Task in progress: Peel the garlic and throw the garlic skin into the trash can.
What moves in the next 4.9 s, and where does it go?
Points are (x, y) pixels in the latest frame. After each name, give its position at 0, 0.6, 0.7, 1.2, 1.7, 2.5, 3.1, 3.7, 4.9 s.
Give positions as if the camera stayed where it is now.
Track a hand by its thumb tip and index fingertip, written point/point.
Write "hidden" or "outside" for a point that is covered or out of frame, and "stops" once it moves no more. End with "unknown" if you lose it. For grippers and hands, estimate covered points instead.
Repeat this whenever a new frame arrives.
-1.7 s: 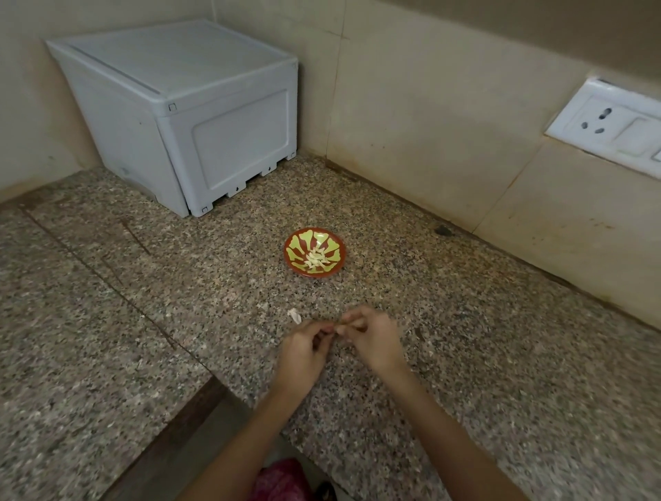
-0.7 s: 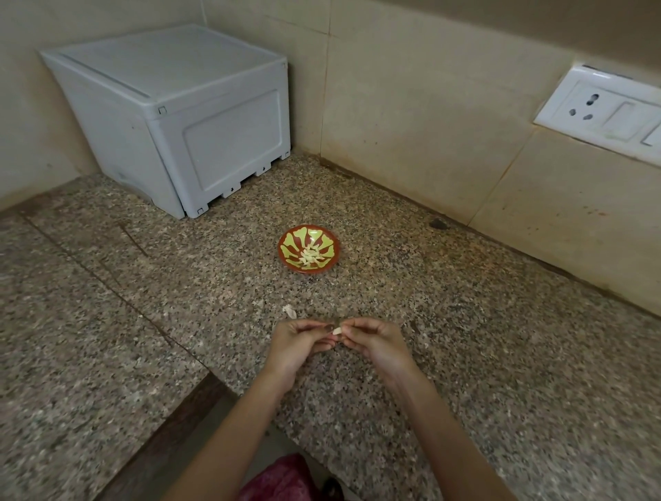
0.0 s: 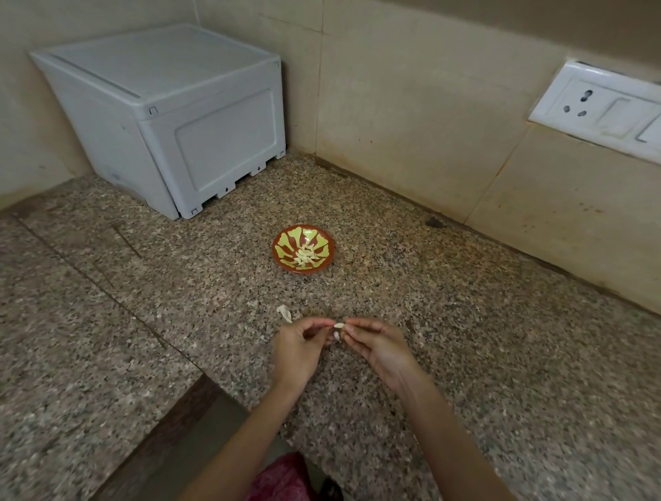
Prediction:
left hand: (329, 330)/(334, 321) (326, 324)/(331, 313) (324, 323)/(331, 312) (326, 325)/(332, 315) (320, 321)/(326, 321) (318, 318)/(320, 324) (321, 316)/(323, 321) (318, 317)/(322, 321) (333, 333)/(340, 315)
right hand: (345, 335)/(344, 324) (341, 328)/(337, 321) (342, 326)/(339, 319) (334, 324)/(335, 319) (338, 321)/(336, 319) (336, 326)/(335, 318) (338, 322)/(337, 315) (336, 329)/(333, 319) (345, 334)/(346, 321)

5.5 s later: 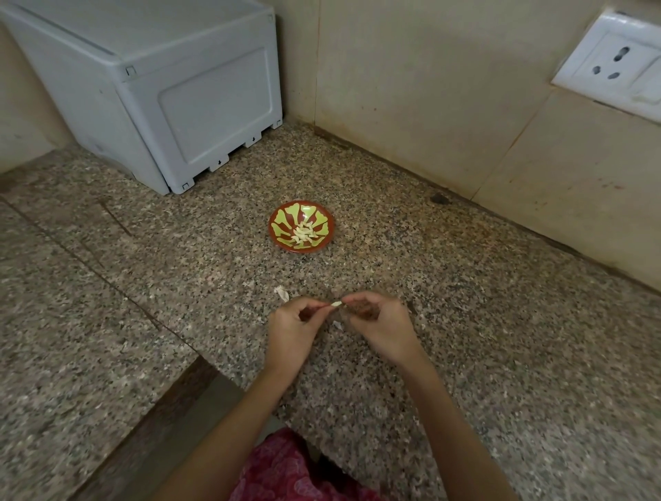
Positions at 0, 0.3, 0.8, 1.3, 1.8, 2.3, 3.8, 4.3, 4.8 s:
small garlic clove: (337, 304) (336, 291) (343, 265) stops
papery garlic skin scraps: hidden hidden hidden (337, 335) (345, 325) (355, 331) (398, 310) (370, 311) outside
left hand: (327, 310)/(328, 306) (315, 300)/(322, 289) (289, 322)/(299, 307) (292, 335)/(303, 320) (267, 370)/(277, 357) (234, 434)/(247, 424) (366, 337)/(362, 320) (316, 340)/(320, 336) outside
right hand: (344, 317)/(340, 301) (344, 295)/(340, 289) (344, 303)/(320, 291) (370, 360)/(333, 339) (347, 329)/(344, 317) (361, 330)/(351, 324) (400, 317)/(392, 308) (372, 317)/(366, 307) outside

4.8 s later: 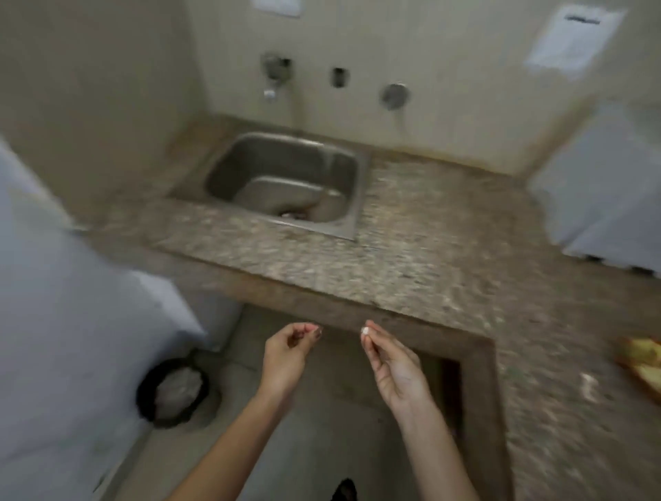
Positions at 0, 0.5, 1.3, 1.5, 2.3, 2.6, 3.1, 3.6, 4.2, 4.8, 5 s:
unpeeled garlic bulb piece: (589, 386) (589, 386) (589, 386) (589, 386) (589, 386) (589, 386) (589, 386) (587, 382) (588, 386) (599, 392) (599, 396)
papery garlic skin scraps: (366, 331) (156, 380) (167, 395) hidden hidden hidden hidden hidden hidden hidden hidden
left hand: (318, 333)/(320, 332) (124, 398)/(128, 398) (152, 401)/(158, 398) (163, 390)/(166, 381) (159, 362)/(172, 356) (290, 335)/(302, 337) (561, 374)/(577, 374) (573, 386)/(592, 371) (581, 377)/(601, 377) (594, 381)/(611, 378) (595, 383)/(612, 380)
right hand: (364, 339)/(365, 328) (157, 383)/(158, 377) (170, 395)/(167, 392) (167, 383)/(161, 389) (196, 348)/(186, 342) (330, 335)/(323, 324) (644, 428)/(645, 417) outside outside (596, 389)/(603, 386) (596, 393)/(600, 389)

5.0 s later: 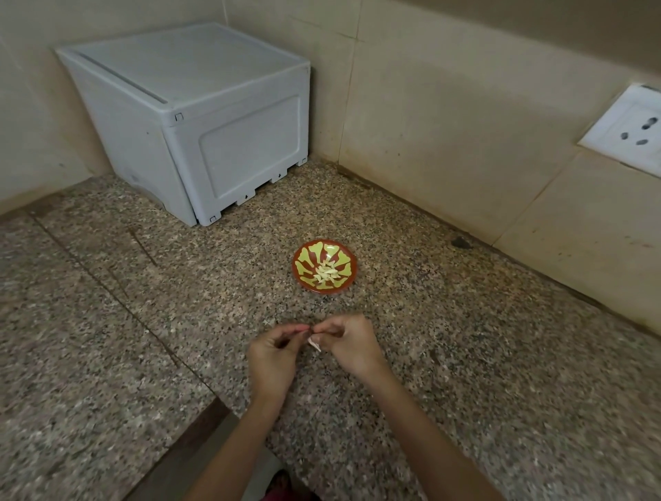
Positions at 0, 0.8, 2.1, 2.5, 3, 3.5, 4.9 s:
unpeeled garlic bulb piece: (314, 343) (300, 338) stops
small garlic clove: hidden (334, 349) (341, 357) (351, 359) (349, 354) (349, 351) (356, 361)
left hand: (305, 334)/(308, 325) (291, 333)/(301, 323) (328, 364)/(333, 347) (337, 361)/(343, 352) (336, 358)/(346, 351) (337, 356)/(345, 347) (343, 361)/(345, 354)
right hand: (311, 339)/(311, 331) (337, 348)/(333, 342) (345, 361)/(341, 353) (350, 362)/(351, 355) (355, 358)/(352, 353) (354, 354)/(353, 349) (356, 372)/(355, 360)

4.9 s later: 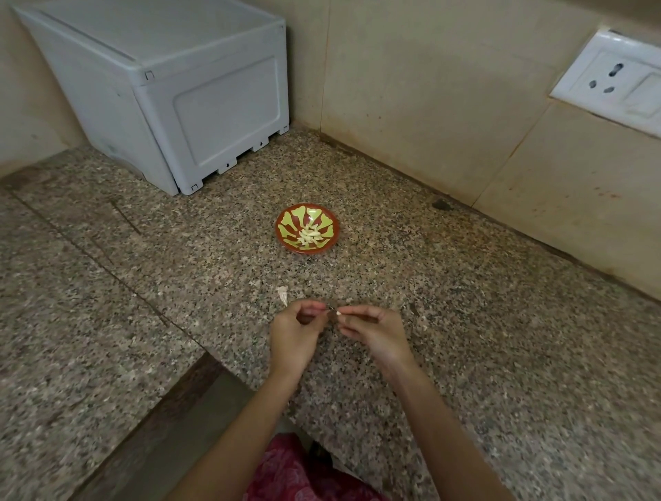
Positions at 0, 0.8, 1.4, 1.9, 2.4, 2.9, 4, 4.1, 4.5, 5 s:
small garlic clove: (339, 313) (337, 311) (338, 313) (340, 307) (330, 302) (339, 289) stops
papery garlic skin scraps: hidden hidden hidden hidden (340, 324) (340, 324) (329, 332) (332, 335) (355, 319) (351, 321)
left hand: (326, 313)/(328, 307) (320, 307)/(328, 306) (316, 309)/(322, 306) (330, 317)/(338, 300) (321, 307)/(325, 301) (310, 306)/(318, 298) (293, 328)/(301, 318) (292, 329)/(302, 319) (294, 335)/(305, 325) (291, 344)/(301, 334)
right hand: (338, 323)/(338, 312) (342, 318)/(340, 308) (345, 317)/(344, 308) (346, 311)/(345, 304) (340, 315)/(338, 307) (344, 287)/(343, 288) (364, 373)/(326, 337) (363, 358)/(328, 334) (358, 325)/(355, 315) (353, 324)/(351, 314)

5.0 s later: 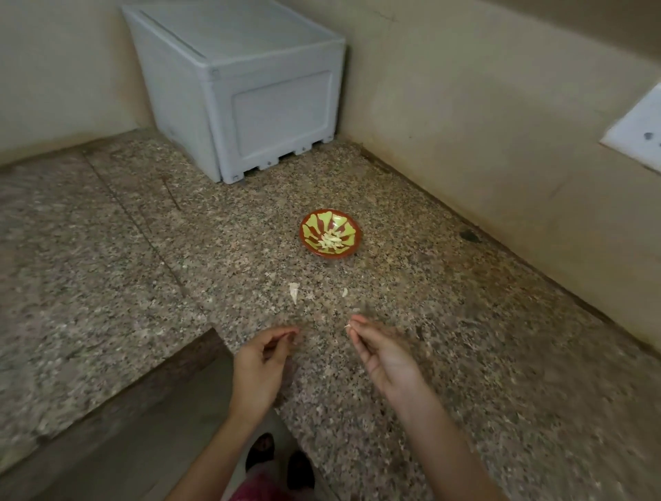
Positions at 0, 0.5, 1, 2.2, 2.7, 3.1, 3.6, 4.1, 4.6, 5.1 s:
small garlic clove: (345, 292) (345, 292) (345, 292) (345, 292) (345, 292) (345, 292) (345, 292) (345, 292) (342, 264) (330, 225)
papery garlic skin scraps: (349, 326) outside outside hidden hidden hidden hidden hidden hidden hidden
left hand: (288, 337)/(299, 329) outside outside outside outside outside (53, 498)/(69, 475) (265, 308)/(273, 296) (284, 289)/(290, 275) (284, 285)/(288, 274)
right hand: (351, 330)/(351, 320) outside/(16, 495) outside outside outside outside (135, 434)/(116, 428) (349, 292)/(348, 286) (346, 269)/(341, 261) (340, 231)/(332, 223)

